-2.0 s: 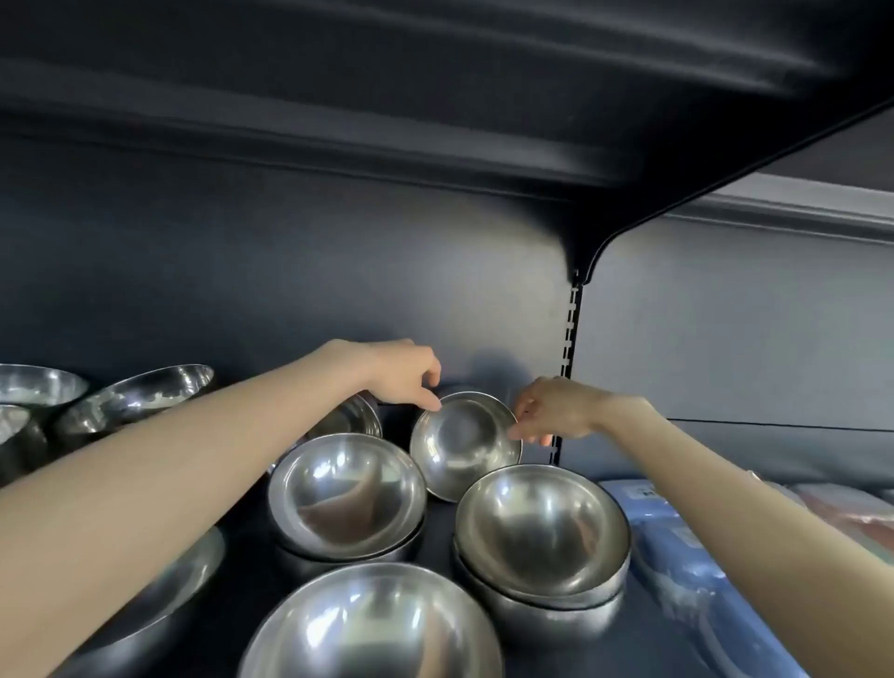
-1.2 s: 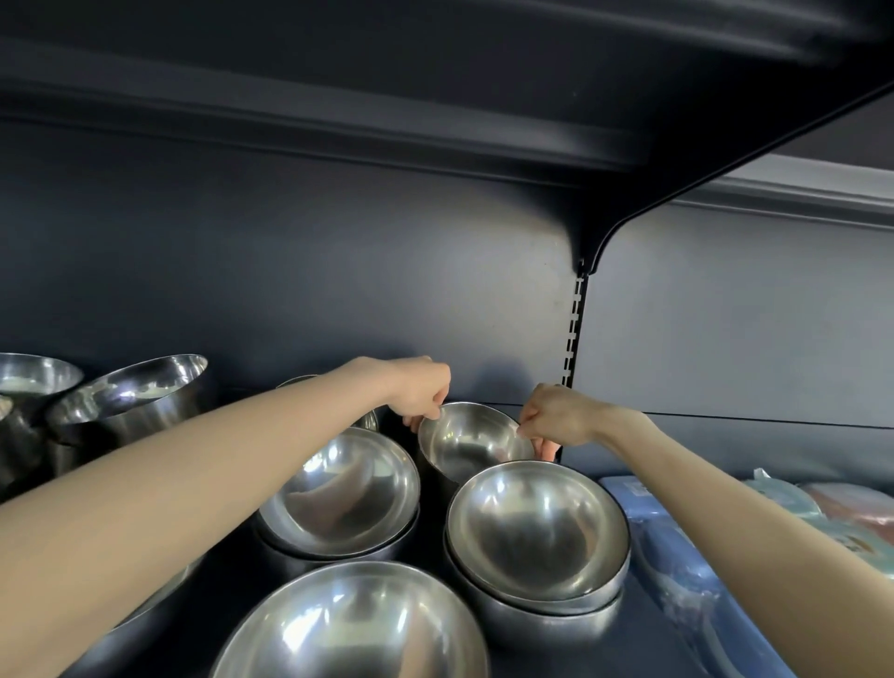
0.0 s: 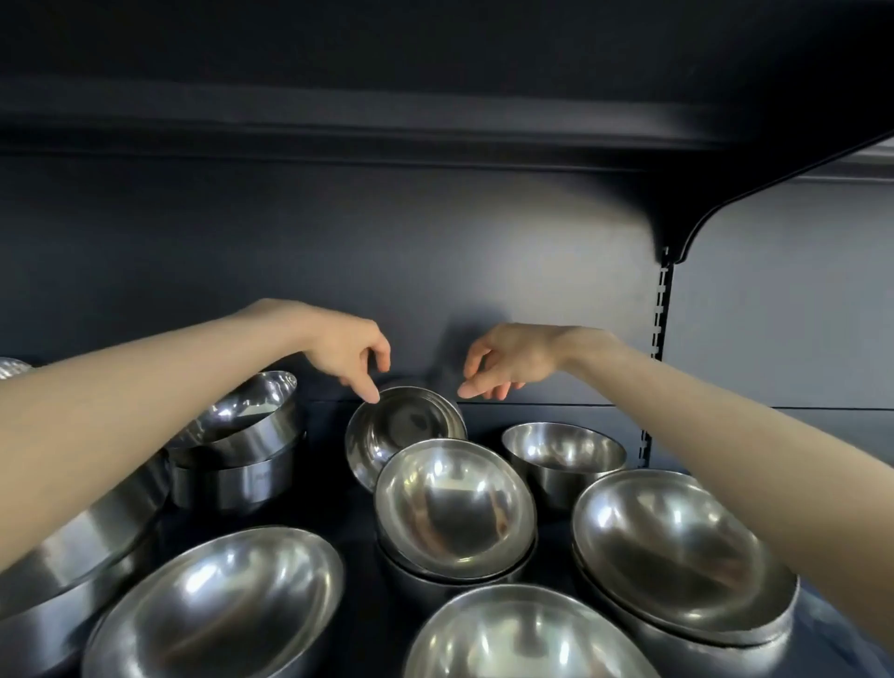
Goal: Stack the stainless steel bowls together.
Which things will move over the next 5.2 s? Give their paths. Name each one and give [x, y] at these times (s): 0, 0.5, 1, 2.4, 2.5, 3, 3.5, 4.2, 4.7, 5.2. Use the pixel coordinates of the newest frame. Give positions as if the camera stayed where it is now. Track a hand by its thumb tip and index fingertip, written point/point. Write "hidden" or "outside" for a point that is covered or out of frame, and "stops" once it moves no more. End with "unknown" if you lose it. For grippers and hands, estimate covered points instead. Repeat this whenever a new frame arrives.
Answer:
small straight-sided steel bowl: [402, 431] [388, 436] [387, 438] [360, 471] stops
round steel bowl: [454, 509] [454, 509] [454, 509] [454, 509] [454, 509] [455, 510] [459, 515] [458, 514] [460, 526] [460, 526]
left hand: [377, 399]/[382, 373] [374, 396]/[377, 399] [370, 401]/[379, 397] [390, 402]/[382, 410] [398, 399]/[386, 412] [410, 461]/[399, 451] [389, 474]/[405, 471] [396, 460]/[395, 469] [520, 465]/[511, 471] [602, 498]/[592, 487]
right hand: [457, 391]/[468, 384] [441, 395]/[439, 406] [434, 410]/[439, 418] [452, 395]/[464, 403] [464, 401]/[475, 408] [497, 470]/[500, 467] [502, 472]/[495, 471] [507, 466]/[505, 466] [642, 455]/[645, 452] [718, 490]/[715, 495]

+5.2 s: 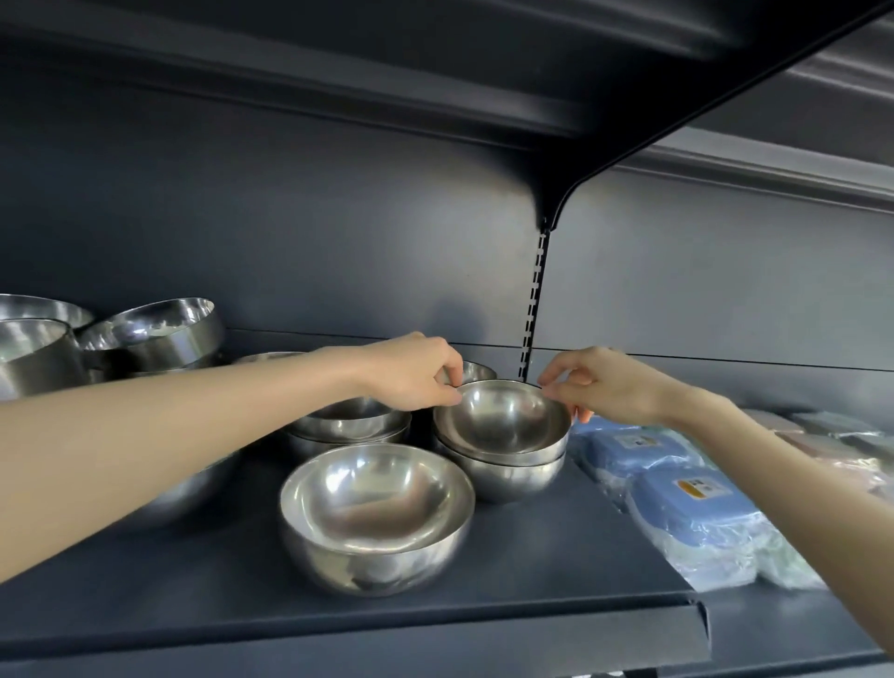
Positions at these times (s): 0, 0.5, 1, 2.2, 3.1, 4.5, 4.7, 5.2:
round steel bowl: [503, 421] [501, 423] [501, 425] [478, 424] hidden hidden hidden hidden
small straight-sided steel bowl: [154, 335] [154, 335] [154, 335] [154, 335] [165, 332] [176, 335] stops
left hand: [459, 391]/[457, 388] [443, 382]/[448, 390] [440, 381]/[438, 395] [116, 270]/[116, 270] [119, 303]/[126, 298] [120, 293]/[136, 288] [71, 265]/[88, 260] outside
right hand: [540, 385]/[540, 391] [553, 398]/[539, 409] [553, 396]/[542, 412] [285, 306]/[299, 314] [180, 293]/[211, 306] [202, 302]/[222, 312] [174, 282]/[191, 288] [62, 284]/[92, 290]

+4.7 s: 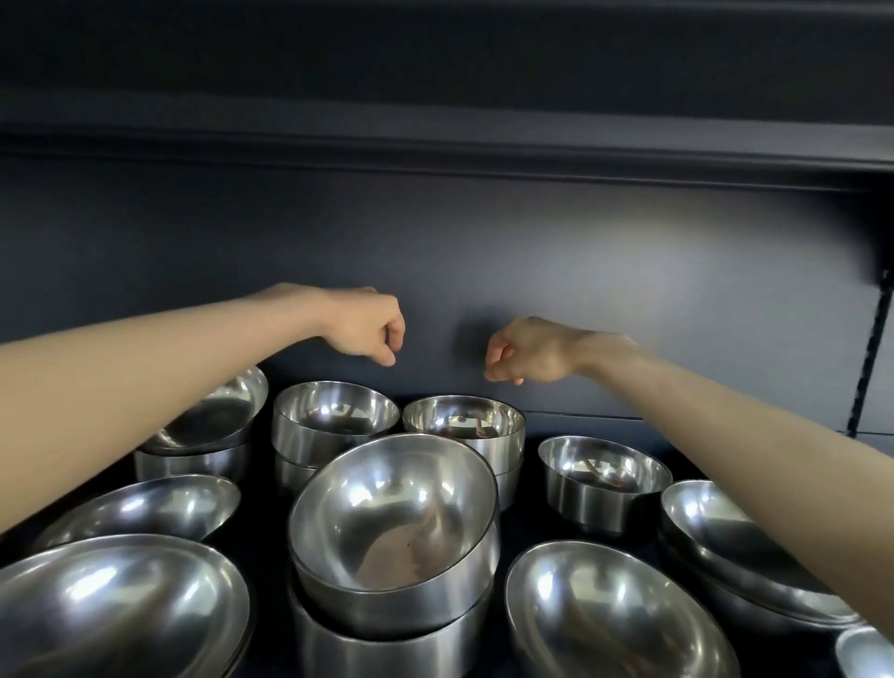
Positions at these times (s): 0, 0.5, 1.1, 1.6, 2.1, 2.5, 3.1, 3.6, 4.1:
left hand: [395, 359]/[398, 350] [302, 377]/[291, 368] [290, 398]/[279, 396] [284, 408]/[273, 408] [288, 406]/[276, 410] [288, 404]/[274, 404] [187, 342]/[176, 342] [166, 374]/[163, 365] [164, 385]/[172, 376]
right hand: [483, 371]/[489, 374] [384, 377]/[398, 378] [386, 398]/[385, 392] [394, 389]/[380, 390] [394, 391]/[385, 393] [384, 391]/[384, 394] [300, 359]/[314, 359] [226, 363]/[250, 363] [258, 374]/[276, 374]

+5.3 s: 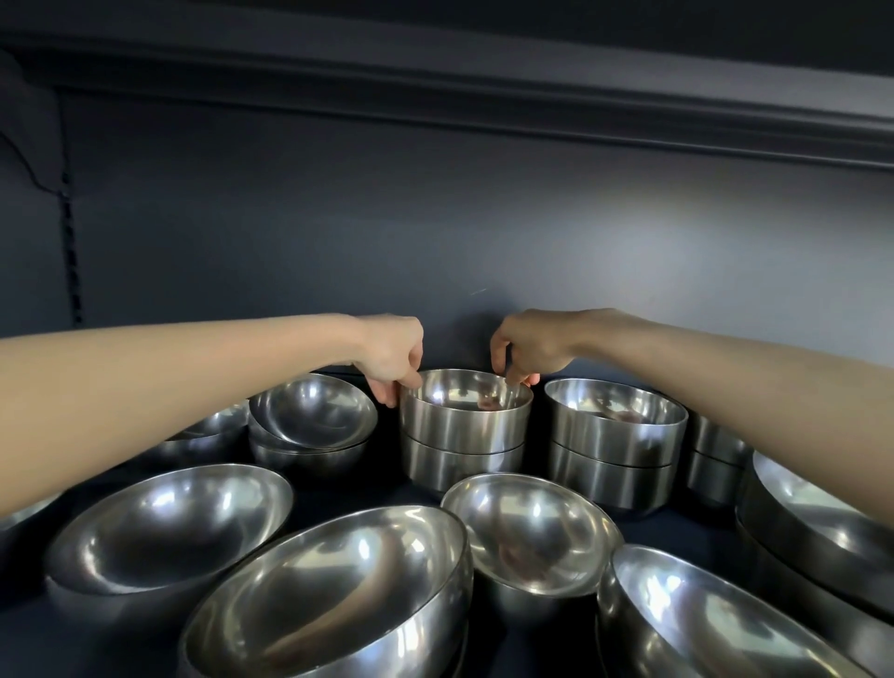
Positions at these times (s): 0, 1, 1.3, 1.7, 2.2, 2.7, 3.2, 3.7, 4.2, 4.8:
small round steel bowl: [313, 414] [313, 414] [313, 414] [313, 414] [321, 413] [334, 416] [336, 417] [335, 418] [339, 421] [343, 423]
left hand: [417, 379]/[407, 385] [260, 332]/[251, 336] [257, 368]/[268, 349] [256, 403]/[292, 359] [259, 427]/[279, 397] [274, 420]/[285, 403] [270, 422]/[284, 402] [258, 425]/[259, 419] [256, 423]/[260, 418] [209, 365]/[221, 358]
right hand: [507, 377]/[499, 371] [358, 334]/[372, 340] [334, 358]/[352, 361] [333, 396]/[361, 370] [356, 404]/[368, 390] [370, 395]/[366, 393] [370, 389]/[373, 395] [368, 393]/[371, 401] [367, 394]/[370, 399] [314, 352]/[330, 357]

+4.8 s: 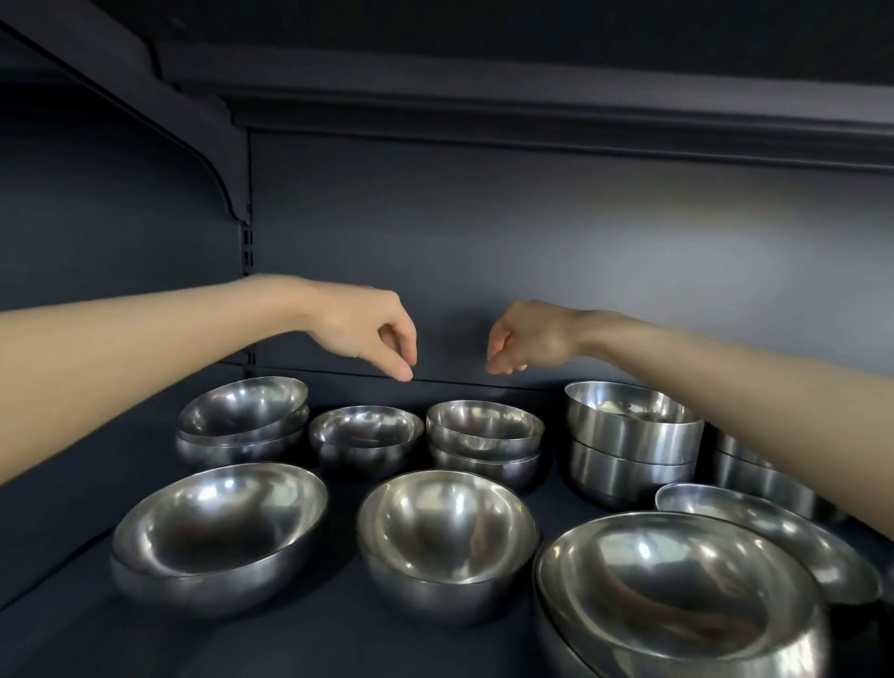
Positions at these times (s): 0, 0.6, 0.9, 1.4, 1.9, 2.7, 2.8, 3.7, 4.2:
left hand: [413, 378]/[413, 371] [217, 385]/[227, 361] [177, 414]/[211, 356] [201, 438]/[239, 370] [191, 435]/[220, 402] [187, 436]/[219, 408] [185, 435]/[218, 407] [279, 416]/[309, 388] [610, 587]/[605, 506]
right hand: [488, 365]/[496, 370] [339, 371]/[358, 375] [282, 388]/[310, 384] [298, 387]/[301, 384] [307, 395]/[302, 390] [305, 395]/[301, 390] [301, 395]/[301, 391] [408, 396]/[421, 382] [694, 519]/[682, 489]

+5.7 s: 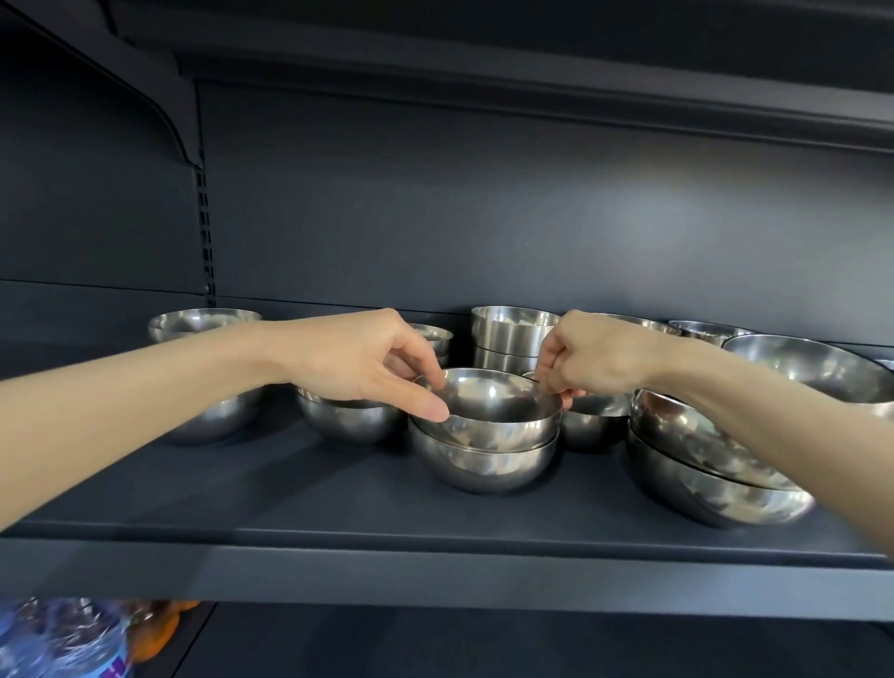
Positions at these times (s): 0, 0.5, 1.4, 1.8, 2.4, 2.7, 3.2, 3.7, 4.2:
large round steel bowl: [486, 408] [488, 407] [485, 429] stops
large round steel bowl: [712, 438] [712, 438] [712, 438] [735, 440] [731, 438] [738, 438] stops
left hand: [451, 416]/[451, 399] [449, 422]/[449, 394] [621, 388]/[613, 370] [701, 433]/[698, 410] [692, 433]/[688, 427] [697, 443]/[692, 441] [692, 444]/[701, 445] [686, 441]/[693, 439] [691, 434]/[686, 431]
right hand: [551, 381]/[546, 395] [548, 382]/[547, 394] [710, 386]/[705, 379] [778, 419]/[793, 424] [797, 422]/[793, 441] [805, 415]/[807, 432] [813, 418]/[810, 434] [815, 416]/[824, 436] [815, 417]/[822, 437]

